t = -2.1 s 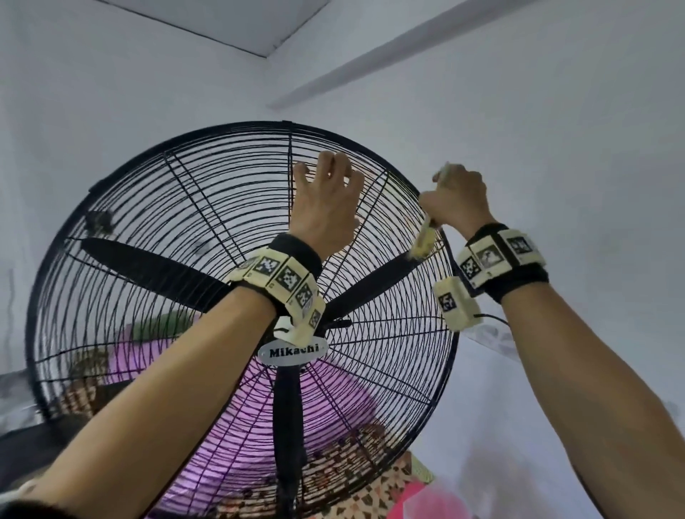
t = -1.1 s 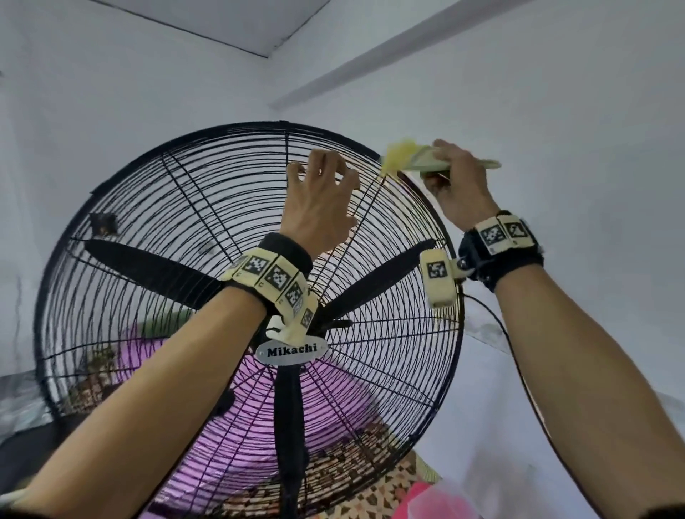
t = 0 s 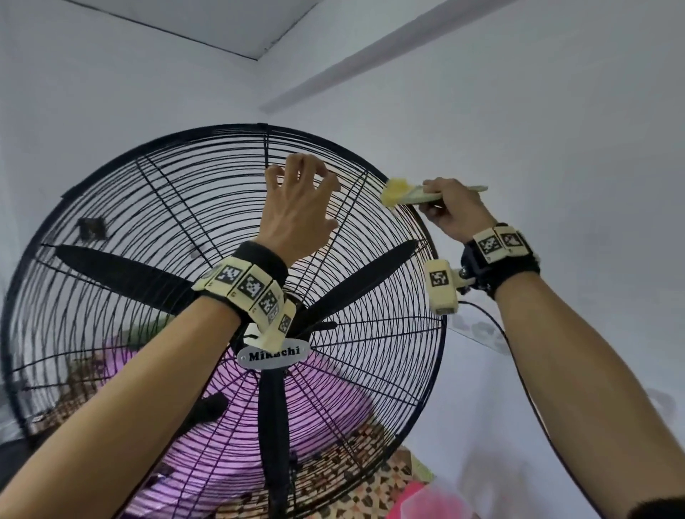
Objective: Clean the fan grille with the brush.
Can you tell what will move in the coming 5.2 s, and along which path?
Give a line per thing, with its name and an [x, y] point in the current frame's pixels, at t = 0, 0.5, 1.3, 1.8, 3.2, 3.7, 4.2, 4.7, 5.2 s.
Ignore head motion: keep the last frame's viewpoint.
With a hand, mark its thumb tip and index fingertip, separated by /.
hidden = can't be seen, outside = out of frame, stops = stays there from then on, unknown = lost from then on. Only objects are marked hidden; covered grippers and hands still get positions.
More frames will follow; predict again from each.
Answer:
pale green brush with yellow bristles: [415, 195] [398, 176] [397, 174] [400, 158] [363, 221] [334, 274] [318, 291] [316, 294] [282, 346]
left hand: [335, 221]/[331, 184] [334, 222]/[332, 186] [330, 222]/[331, 185] [328, 217]/[333, 174] [288, 261]/[287, 204] [286, 275]/[286, 207] [265, 281]/[249, 219] [257, 284]/[233, 230] [258, 282]/[232, 228]
right hand: [426, 192]/[424, 189] [410, 170]/[407, 169] [408, 164]/[407, 166] [413, 152]/[409, 147] [375, 216]/[384, 187] [343, 266]/[348, 237] [330, 280]/[336, 253] [327, 293]/[340, 264] [293, 333]/[294, 301]

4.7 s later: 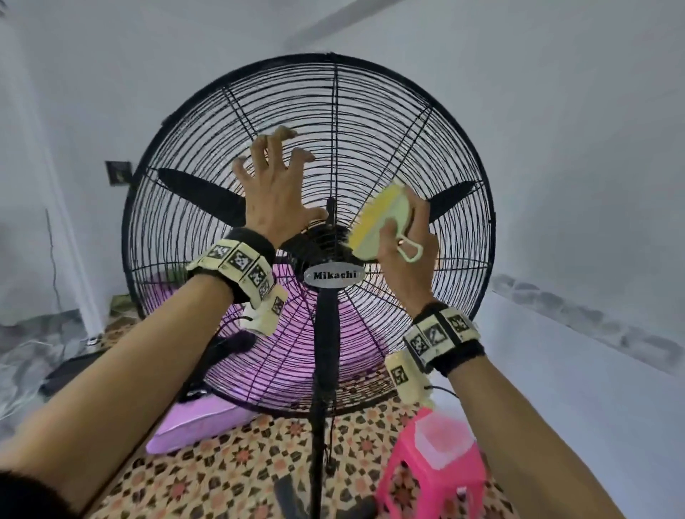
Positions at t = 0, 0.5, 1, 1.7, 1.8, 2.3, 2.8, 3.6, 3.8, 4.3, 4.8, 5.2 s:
pale green brush with yellow bristles: [383, 222] [352, 265] [348, 232] [347, 228] [366, 232] [350, 221] [368, 205] [356, 185] [374, 183] [363, 173] [380, 164] [372, 131]
left hand: [325, 214]/[305, 162] [325, 212]/[305, 159] [326, 214]/[306, 162] [326, 213]/[308, 161] [326, 213]/[307, 161] [324, 212]/[307, 160] [322, 212]/[305, 159] [323, 197]/[312, 130] [315, 192]/[303, 118] [310, 185]/[300, 112] [315, 194]/[298, 109] [328, 178]/[318, 93]
right hand: [394, 221]/[406, 195] [362, 254]/[364, 227] [360, 230]/[367, 201] [354, 230]/[367, 194] [366, 233]/[381, 198] [357, 217]/[369, 187] [368, 205]/[377, 174] [366, 179]/[374, 151] [377, 170]/[387, 144] [376, 161]/[383, 134] [386, 143]/[391, 119] [383, 119]/[384, 90]

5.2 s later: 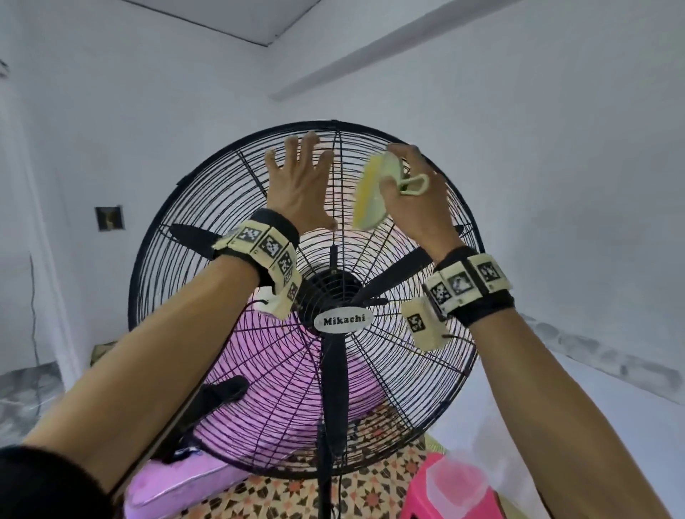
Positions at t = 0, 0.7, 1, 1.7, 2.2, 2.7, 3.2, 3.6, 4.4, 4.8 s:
pale green brush with yellow bristles: [378, 188] [374, 184] [393, 185] [402, 163] [372, 156] [372, 109] [399, 116] [417, 140] [333, 98] [408, 120]
left hand: [335, 230]/[323, 153] [339, 230]/[320, 148] [339, 230]/[321, 150] [337, 229]/[322, 152] [338, 228]/[322, 148] [339, 179]/[317, 128] [342, 181]/[331, 125] [341, 181]/[329, 125] stops
right hand: [388, 178]/[387, 152] [381, 176]/[383, 150] [406, 171]/[408, 146] [407, 162]/[420, 138] [381, 147]/[379, 116] [378, 91]/[384, 78] [396, 103]/[402, 107] [420, 98]/[433, 100] [333, 62]/[345, 77] [408, 104]/[421, 110]

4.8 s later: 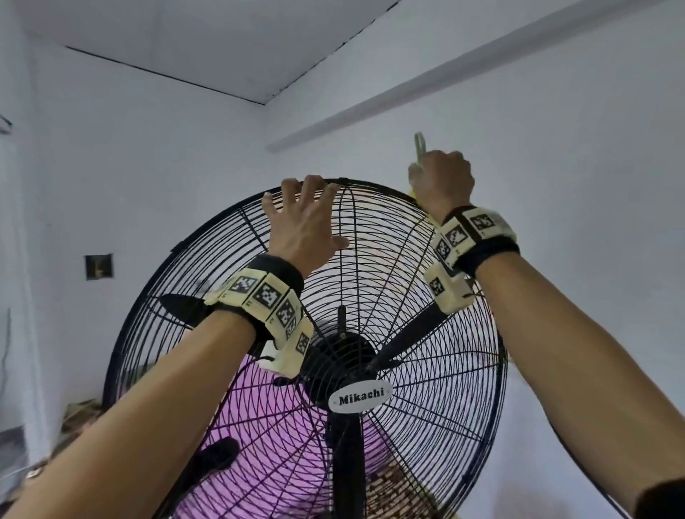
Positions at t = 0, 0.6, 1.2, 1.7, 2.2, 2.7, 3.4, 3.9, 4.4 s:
pale green brush with yellow bristles: [416, 178] [370, 172] [357, 205] [360, 232] [356, 266] [348, 316] [353, 357] [361, 347] [355, 388]
left hand: [348, 240]/[333, 184] [348, 239]/[330, 185] [348, 240]/[332, 184] [332, 272]/[321, 200] [335, 268]/[325, 197] [319, 317]/[311, 247] [326, 325]/[308, 247] [329, 326]/[311, 249] [319, 359]/[327, 295]
right hand: [416, 163]/[428, 168] [367, 129]/[368, 138] [351, 159]/[353, 158] [363, 212]/[365, 194] [357, 251]/[364, 221] [350, 297]/[355, 269] [358, 351]/[360, 319] [369, 349]/[375, 318] [346, 399]/[359, 358]

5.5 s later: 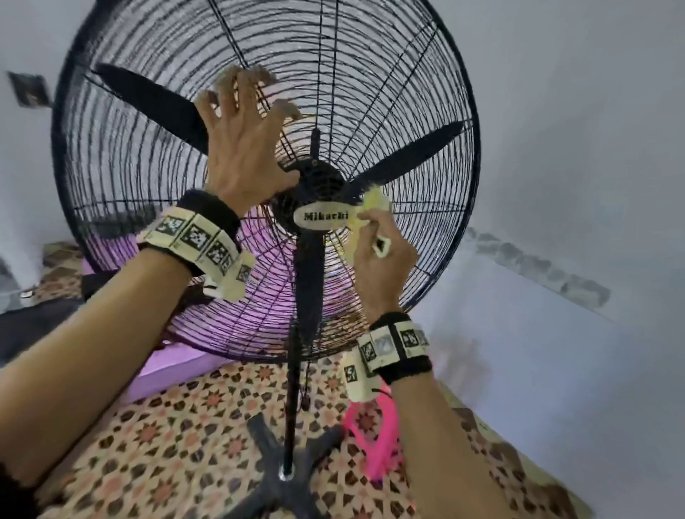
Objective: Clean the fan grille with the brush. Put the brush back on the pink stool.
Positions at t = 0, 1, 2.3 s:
pale green brush with yellow bristles: [369, 219] [436, 384] [402, 369]
left hand: [298, 170]/[287, 116] [420, 378]/[426, 377] [410, 387]/[386, 363]
right hand: [366, 221]/[360, 216] [435, 399]/[432, 390] [411, 376]/[406, 375]

